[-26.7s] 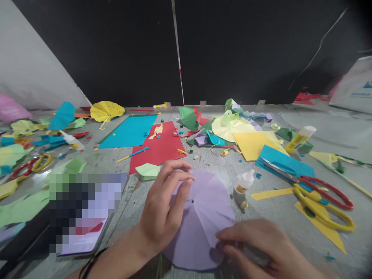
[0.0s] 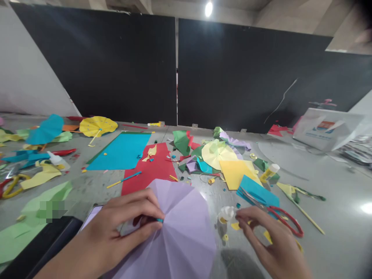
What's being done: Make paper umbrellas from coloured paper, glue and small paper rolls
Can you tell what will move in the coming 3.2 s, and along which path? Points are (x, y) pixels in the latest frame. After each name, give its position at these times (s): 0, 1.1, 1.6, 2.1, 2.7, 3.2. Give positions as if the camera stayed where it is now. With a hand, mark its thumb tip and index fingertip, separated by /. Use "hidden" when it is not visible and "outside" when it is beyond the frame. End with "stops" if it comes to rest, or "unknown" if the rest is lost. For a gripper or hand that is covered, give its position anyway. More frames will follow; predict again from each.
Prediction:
purple and blue paper umbrella canopy: (169, 229) (187, 225) (193, 222) (186, 227) (183, 236) (175, 239)
blue rolled paper stick: (160, 221) (185, 217) (196, 235) (200, 228) (204, 231) (201, 233)
small yellow paper roll: (226, 239) (237, 233) (219, 233) (204, 233) (209, 233) (208, 234)
left hand: (162, 220)/(162, 225) (184, 219)/(188, 223) (189, 235)/(193, 245) (160, 219)/(167, 211) (168, 237)/(175, 219) (164, 251)/(168, 224)
right hand: (238, 223)/(235, 222) (236, 236)/(234, 233) unknown

